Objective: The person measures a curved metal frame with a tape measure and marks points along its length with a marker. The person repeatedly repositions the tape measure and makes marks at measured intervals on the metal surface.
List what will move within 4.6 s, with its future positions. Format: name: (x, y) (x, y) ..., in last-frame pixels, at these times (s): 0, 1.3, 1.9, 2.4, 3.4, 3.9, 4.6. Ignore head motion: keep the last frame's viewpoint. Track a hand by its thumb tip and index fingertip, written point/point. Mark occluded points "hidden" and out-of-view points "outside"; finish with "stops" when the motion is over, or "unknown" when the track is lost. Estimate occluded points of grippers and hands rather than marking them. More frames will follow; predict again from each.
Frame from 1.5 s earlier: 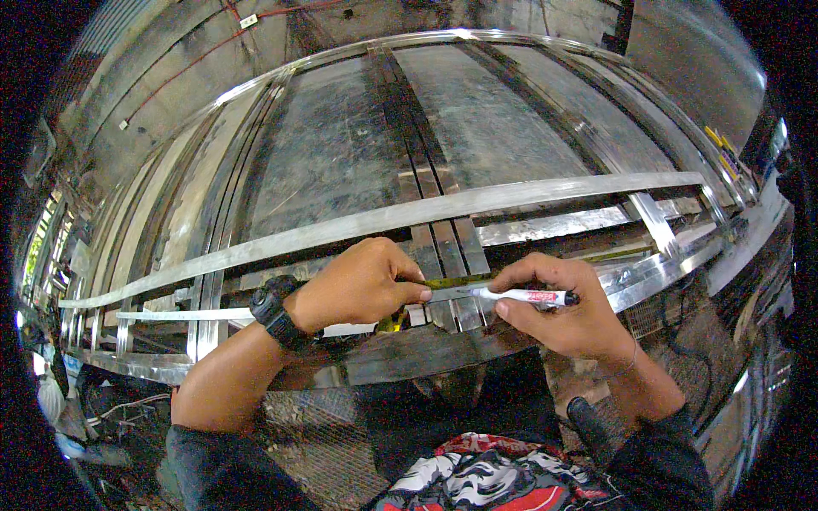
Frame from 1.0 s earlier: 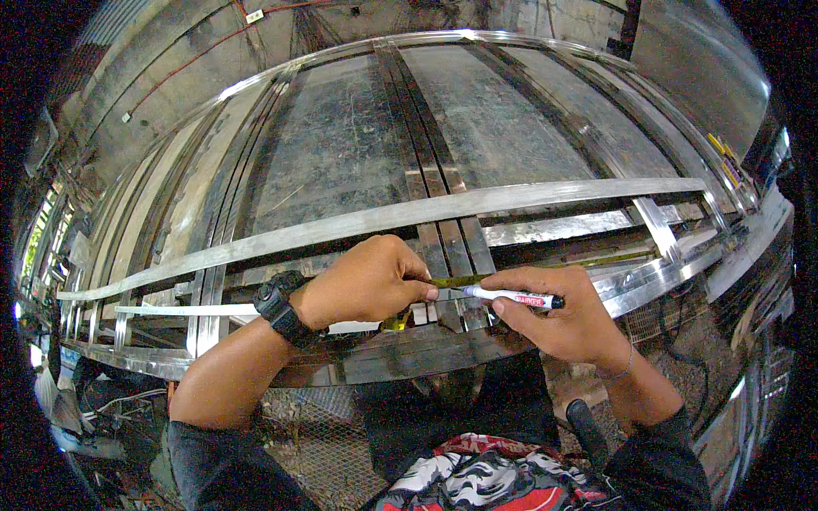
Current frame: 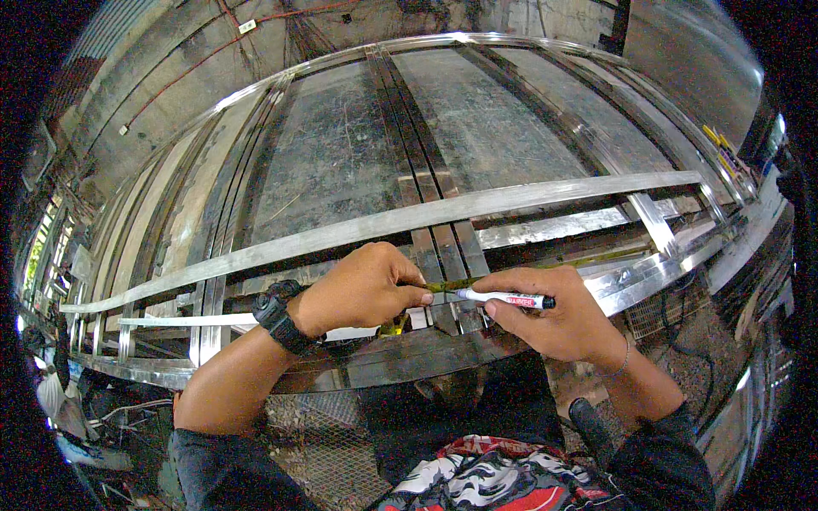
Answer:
yellow and purple tape measure: (392, 326) (392, 322) (391, 325) (377, 326) (211, 244) (201, 255) (243, 259)
white marker with black end: (506, 299) (551, 261) (555, 243) (496, 78) (691, 233) (680, 253) (629, 270)
narrow flat metal strip: (441, 299) (441, 299) (441, 299) (441, 299) (441, 299) (462, 298) (435, 292)
left hand: (426, 300)/(417, 301) (419, 299)/(409, 300) (405, 303)/(401, 291) (345, 276)/(334, 261) (193, 170)/(210, 190) (182, 197)/(195, 206) (230, 190)/(234, 212)
right hand: (490, 311)/(481, 288) (530, 270)/(527, 255) (547, 247)/(541, 237) (510, 102)/(476, 49) (685, 230)/(680, 211) (670, 250)/(665, 230) (609, 274)/(603, 262)

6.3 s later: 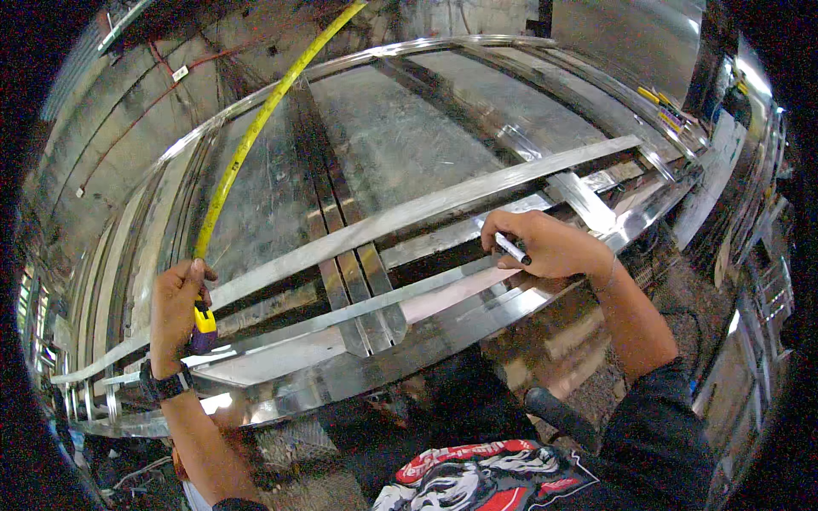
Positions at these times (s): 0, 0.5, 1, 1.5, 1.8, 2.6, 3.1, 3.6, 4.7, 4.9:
yellow and purple tape measure: (203, 327) (227, 349) (233, 343) (216, 342) (216, 344) (247, 335) (259, 346) (241, 344) (239, 354) (241, 354)
white marker with black end: (511, 248) (532, 204) (559, 176) (624, 191) (613, 204) (557, 224) (513, 238) (473, 190) (462, 223) (464, 223)
narrow flat metal strip: (362, 308) (366, 282) (367, 273) (396, 265) (388, 272) (366, 278) (362, 277) (358, 282) (357, 290) (357, 290)
left hand: (199, 261)/(208, 284) (241, 289)/(244, 314) (238, 285)/(237, 311) (212, 281)/(217, 304) (212, 282)/(216, 309) (252, 280)/(246, 299) (274, 286)/(265, 298) (280, 299)/(266, 316) (272, 315)/(267, 314) (275, 316)/(266, 320)
right hand: (500, 264)/(492, 243) (534, 212)/(520, 192) (554, 190)/(551, 173) (618, 183)/(614, 182) (598, 203)/(598, 198) (544, 233)/(541, 220) (495, 249)/(487, 227) (461, 211)/(450, 190) (453, 235)/(442, 221) (457, 237)/(444, 222)

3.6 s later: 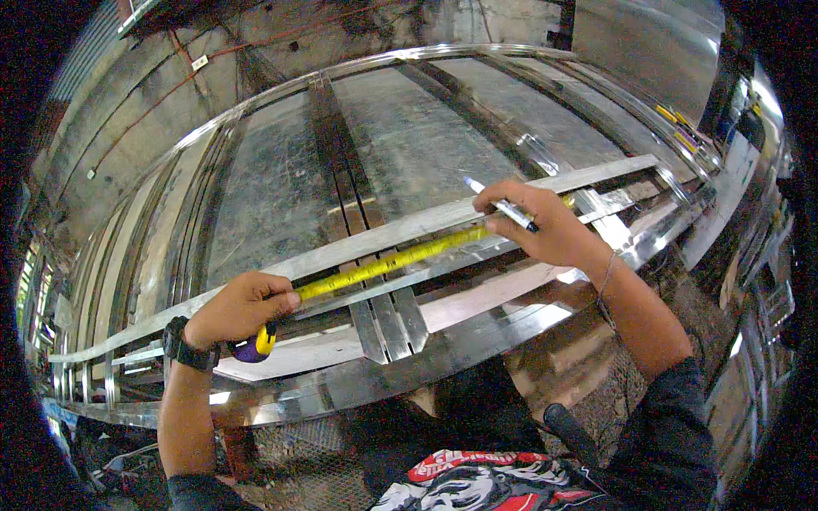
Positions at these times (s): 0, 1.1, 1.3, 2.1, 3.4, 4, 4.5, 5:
yellow and purple tape measure: (257, 344) (253, 353) (256, 353) (264, 353) (311, 346) (304, 348) (299, 349) (307, 343)
white marker with black end: (504, 207) (489, 238) stops
left hand: (299, 300)/(283, 316) (289, 315)/(283, 314) (292, 317)/(282, 319) (301, 307)/(299, 301) (320, 307)/(323, 299) stops
right hand: (491, 227)/(481, 205) (480, 249)/(470, 235) (483, 251)/(472, 236) (489, 252)/(475, 233) (493, 253)/(480, 233) (489, 248)/(484, 233) stops

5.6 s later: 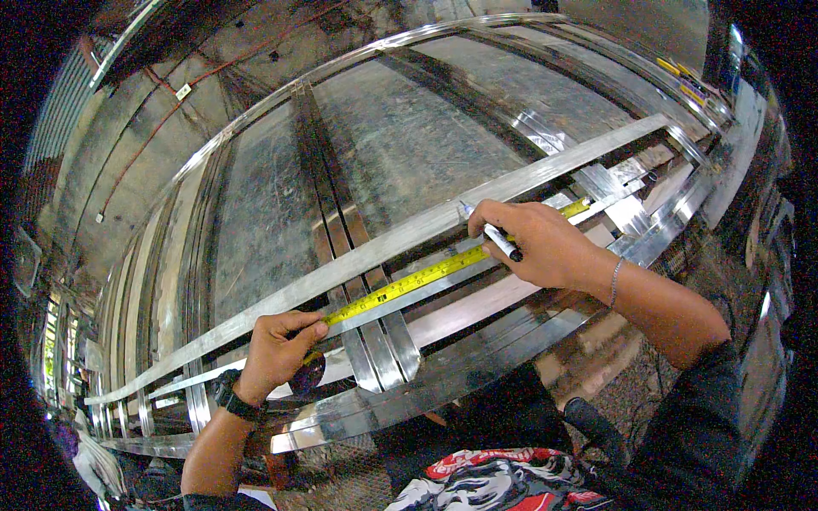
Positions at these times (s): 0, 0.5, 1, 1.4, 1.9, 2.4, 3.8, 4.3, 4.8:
white marker with black end: (495, 234) (499, 228) (500, 226) (500, 229) (501, 229) (503, 226) (468, 271) (445, 280) (442, 286)
left hand: (324, 329)/(324, 322) (325, 330)/(325, 322) (327, 329)/(327, 321) (326, 328)/(327, 320) (326, 328)/(327, 320) (329, 328)/(330, 318) (335, 327)/(337, 317) stops
right hand: (489, 247)/(482, 229) (491, 243)/(483, 224) (492, 242)/(485, 222) (495, 243)/(486, 227) (496, 239)/(488, 224) (496, 242)/(487, 220) (440, 288)/(436, 275) (419, 303)/(419, 287) (417, 307)/(420, 291)

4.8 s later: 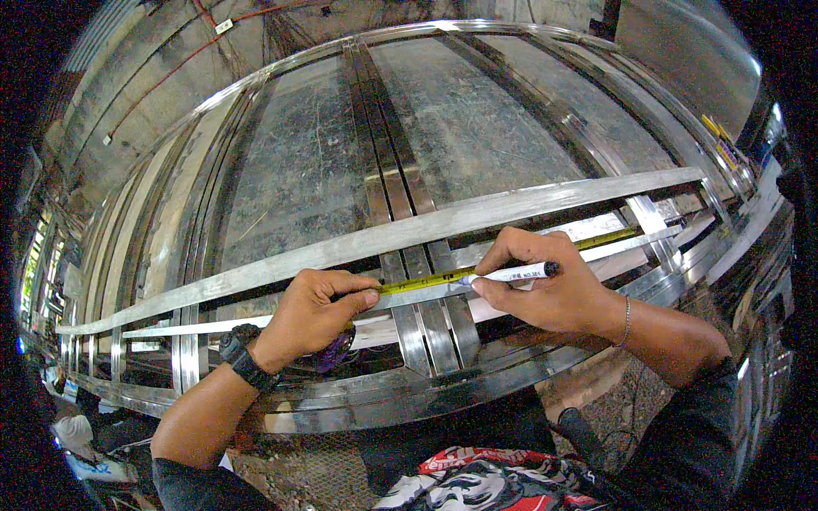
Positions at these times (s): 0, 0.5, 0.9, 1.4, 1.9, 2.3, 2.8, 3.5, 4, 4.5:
white marker with black end: (511, 273) (509, 274) (511, 271) (515, 261) (495, 269) (490, 272) (488, 272) (490, 259) (488, 267) (489, 267)
right hand: (481, 290)/(487, 274) (480, 291)/(484, 274) (480, 289)/(484, 273) (479, 280)/(485, 267) (458, 285)/(465, 273) (457, 289)/(462, 275) (455, 290)/(459, 276) (474, 261)/(459, 243) (492, 275)/(463, 250) (494, 275)/(464, 251)

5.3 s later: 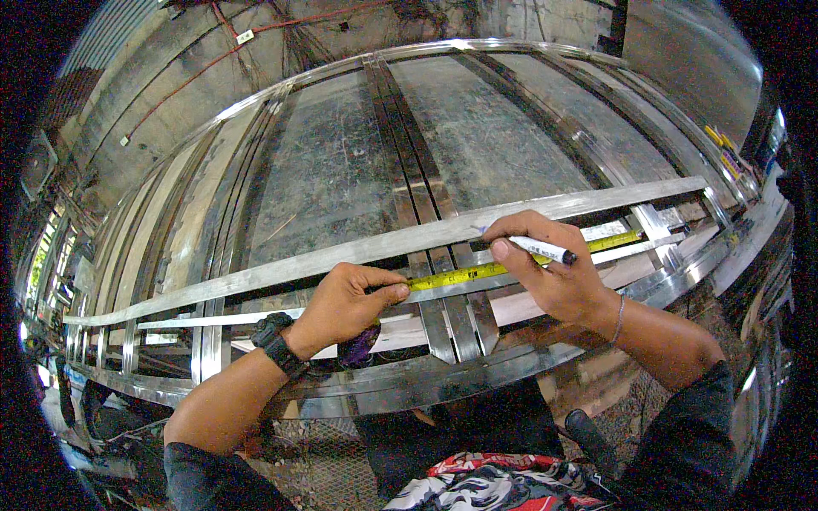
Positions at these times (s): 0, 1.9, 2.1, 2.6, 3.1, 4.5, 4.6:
yellow and purple tape measure: (359, 345) (361, 349) (361, 349) (360, 344) (364, 347) (386, 338) (386, 338)
white marker with black end: (530, 247) (498, 288) (497, 289) (523, 236) (508, 263) (502, 254) (500, 255)
right hand: (493, 255)/(490, 242) (470, 303)/(462, 288) (470, 305)/(461, 290) (489, 247)/(478, 224) (488, 282)/(485, 257) (510, 270)/(484, 245) (511, 271)/(483, 246)

